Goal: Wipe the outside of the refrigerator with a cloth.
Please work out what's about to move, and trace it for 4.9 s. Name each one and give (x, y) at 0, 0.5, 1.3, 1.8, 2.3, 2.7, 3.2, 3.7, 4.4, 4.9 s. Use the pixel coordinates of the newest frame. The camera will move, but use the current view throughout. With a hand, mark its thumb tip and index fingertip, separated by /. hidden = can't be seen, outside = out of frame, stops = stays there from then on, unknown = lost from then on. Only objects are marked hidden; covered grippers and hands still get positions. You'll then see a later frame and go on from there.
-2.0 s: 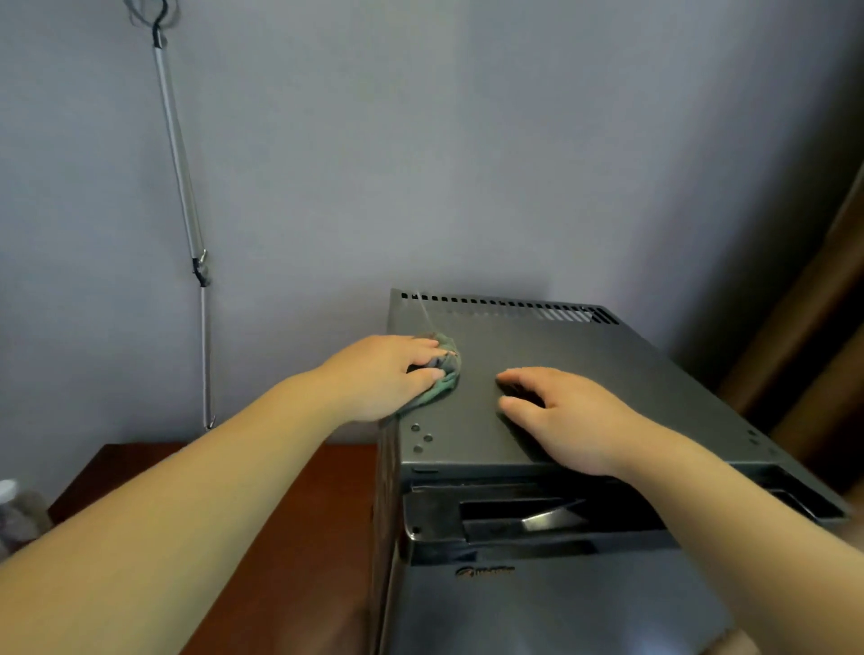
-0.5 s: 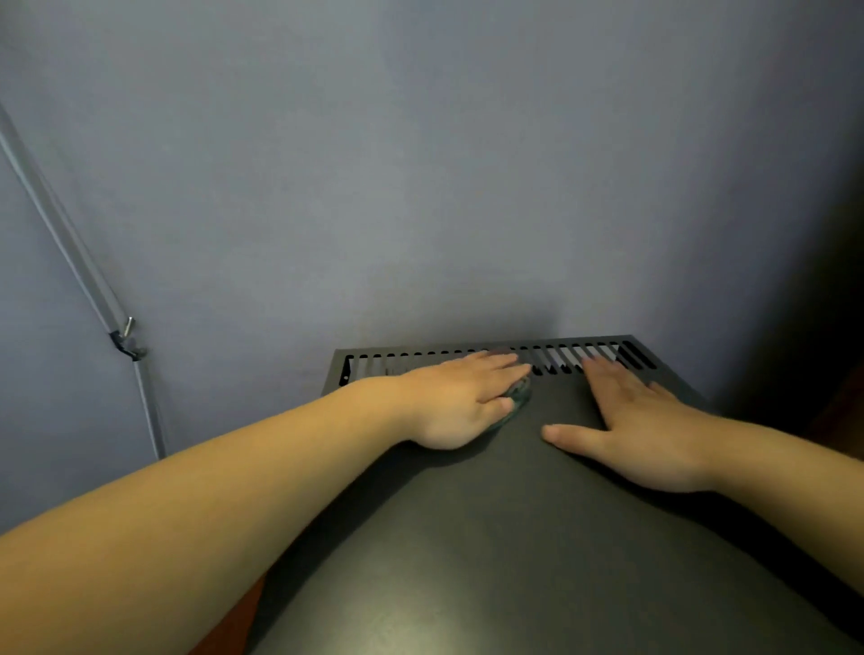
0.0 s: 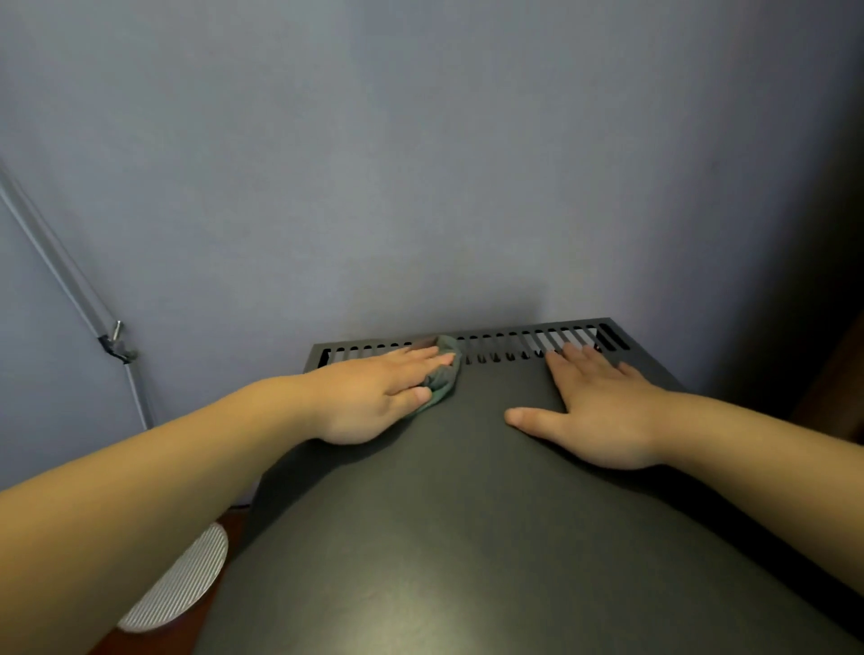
green cleaning cloth: (440, 371) (558, 358) (608, 349) (544, 321) (394, 382) (348, 506) (479, 647) outside outside outside
left hand: (428, 389)/(453, 352) (558, 365)/(563, 332) (611, 355)/(617, 347) (538, 325)/(537, 330) (380, 390)/(383, 382) (329, 523)/(361, 498) outside/(509, 608) outside outside outside
right hand: (505, 411)/(545, 348) (616, 419)/(631, 368) (625, 421)/(626, 358) (622, 418)/(624, 359) (507, 420)/(526, 365) (434, 518)/(470, 431) outside/(629, 543) outside outside/(510, 560) outside/(258, 594)

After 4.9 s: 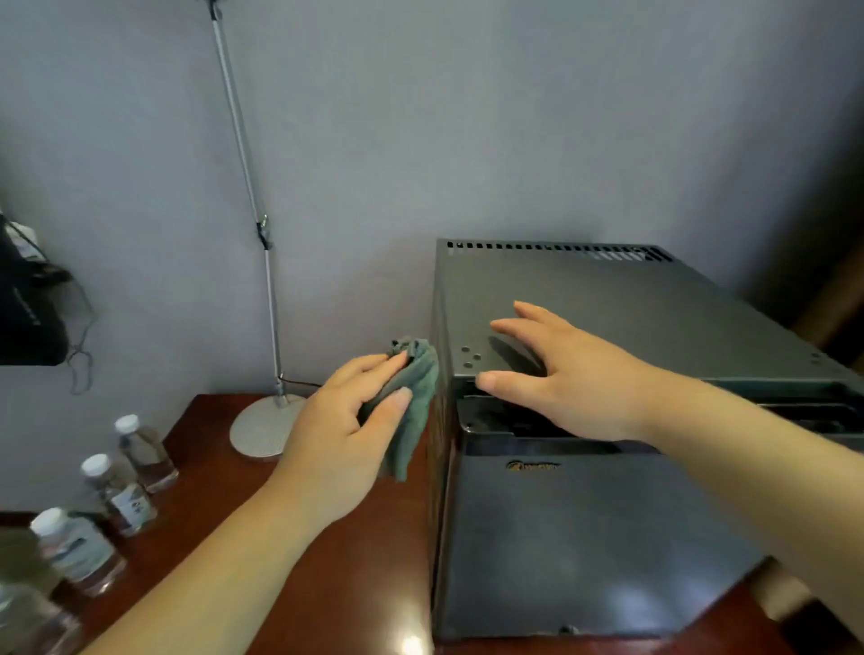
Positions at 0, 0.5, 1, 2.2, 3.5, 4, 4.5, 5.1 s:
green cleaning cloth: (412, 394) (451, 486) (495, 514) (445, 633) (442, 547) (438, 616) (456, 507) (447, 416)
left hand: (402, 386)/(414, 349) (462, 491)/(456, 450) (518, 547)/(482, 480) (455, 640)/(437, 604) (463, 579)/(442, 544) (450, 639)/(440, 616) (480, 532)/(455, 500) (442, 423)/(441, 394)
right hand: (479, 374)/(490, 316) (512, 404)/(534, 351) (544, 459)/(528, 382) (509, 631)/(477, 565) (443, 487)/(445, 393) (444, 498)/(449, 415) (445, 498)/(455, 403) (466, 375)/(455, 344)

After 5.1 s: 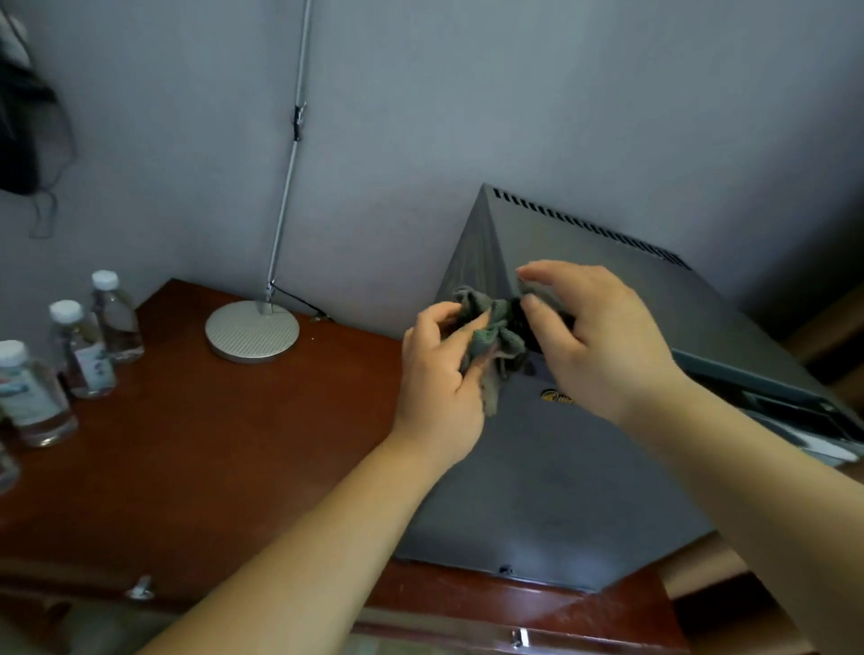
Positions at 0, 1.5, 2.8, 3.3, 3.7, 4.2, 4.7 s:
green cleaning cloth: (489, 338) (491, 297) (484, 217) (468, 231) (462, 223) (468, 230) (469, 242)
left hand: (486, 341)/(484, 317) (496, 322)/(494, 263) (487, 229)/(484, 192) (476, 254)/(461, 205) (473, 237)/(466, 198) (477, 239)/(472, 201) (481, 261)/(468, 211)
right hand: (534, 297)/(523, 269) (505, 278)/(522, 241) (499, 218)/(515, 206) stops

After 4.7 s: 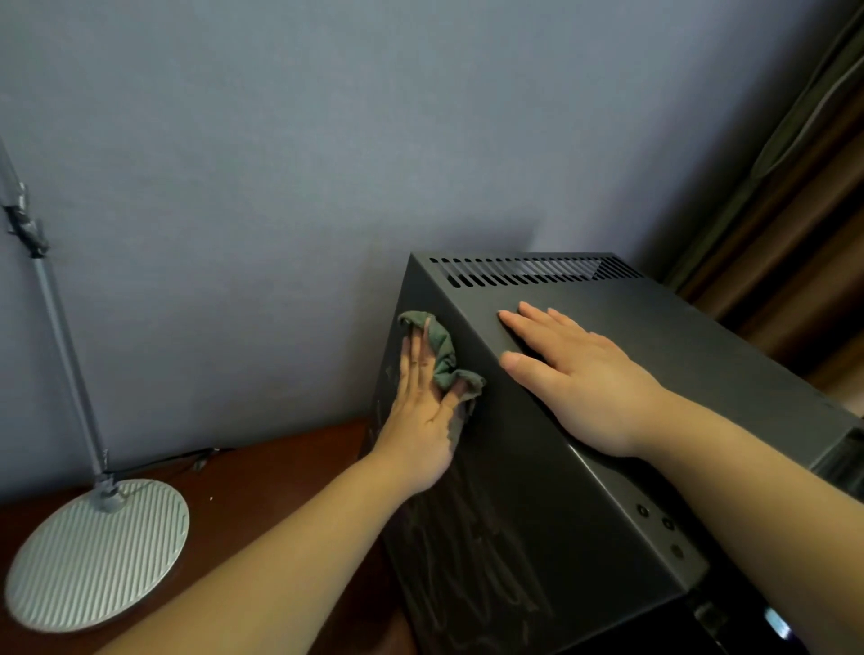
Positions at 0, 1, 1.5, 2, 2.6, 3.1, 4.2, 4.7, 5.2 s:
green cleaning cloth: (444, 365) (523, 424) (540, 504) (557, 581) (575, 423) (469, 290) (416, 381) (407, 411) (434, 464)
left hand: (464, 379)/(432, 327) (538, 449)/(512, 378) unknown
right hand: (504, 350)/(497, 303) (566, 374)/(548, 339) (592, 425)/(576, 369) (638, 484)/(602, 409) (641, 437)/(601, 385) (538, 352)/(527, 306) (452, 334)/(453, 277) (447, 339)/(454, 278) (449, 343)/(455, 282)

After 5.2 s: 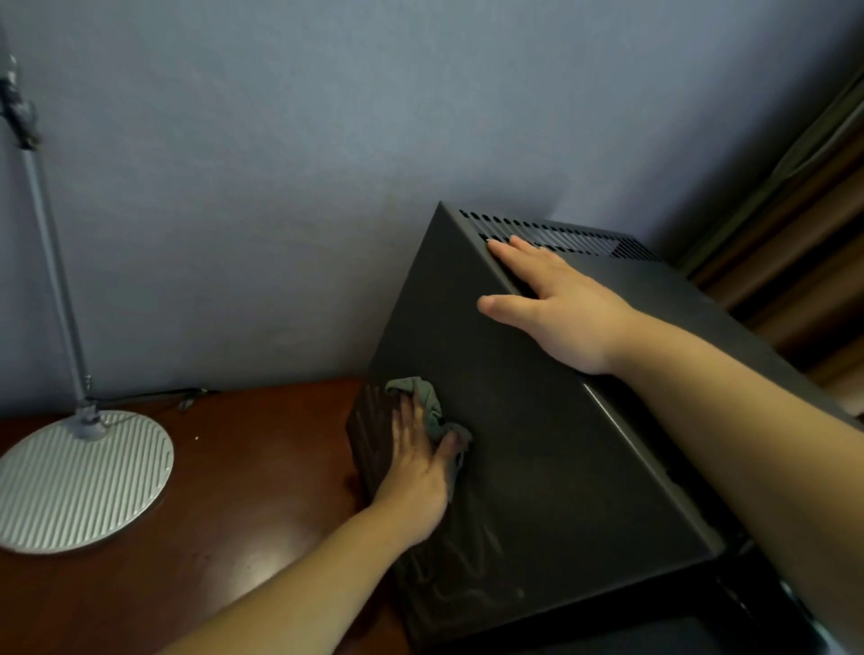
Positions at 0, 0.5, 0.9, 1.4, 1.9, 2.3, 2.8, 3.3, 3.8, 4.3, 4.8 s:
green cleaning cloth: (435, 424) (476, 485) (523, 564) (482, 513) (422, 415) (390, 372) (399, 406) (440, 510) (472, 584) (482, 553) (423, 500)
left hand: (444, 426)/(417, 394) (485, 509)/(459, 458) (553, 584)/(499, 511) (486, 551)/(473, 487) (460, 446)/(431, 389) (392, 401)/(389, 365) (419, 410)/(395, 388) (475, 515)/(419, 479) (496, 593)/(442, 544) (512, 569)/(447, 507) (433, 516)/(415, 487)
right hand: (479, 296)/(488, 235) (577, 497)/(576, 347) (628, 554)/(618, 402) (622, 569)/(609, 404) (476, 385)/(468, 291) (459, 373)/(450, 289) (456, 373)/(451, 303) (516, 480)/(501, 380) (570, 636)/(529, 491) (549, 602)/(525, 481) (459, 526)/(449, 440)

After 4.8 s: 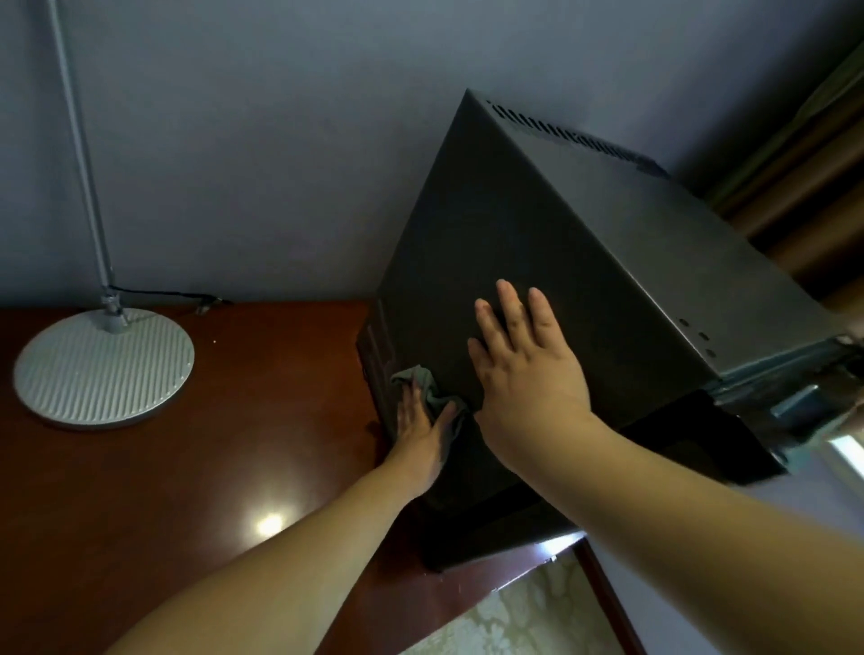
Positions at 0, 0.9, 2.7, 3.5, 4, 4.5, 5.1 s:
green cleaning cloth: (432, 398) (393, 340) (412, 432) (390, 341) (424, 479) (447, 550) outside
left hand: (442, 409)/(424, 390) (404, 338)/(375, 323) (416, 449)/(401, 427) (391, 344)/(374, 332) (437, 489)/(411, 471) (467, 569)/(440, 530) (569, 654)/(601, 606)
right hand: (471, 397)/(464, 325) (440, 370)/(431, 307) (443, 455)/(425, 391) (415, 409)/(404, 353) (459, 501)/(441, 439) (563, 642)/(520, 560) outside/(611, 578)

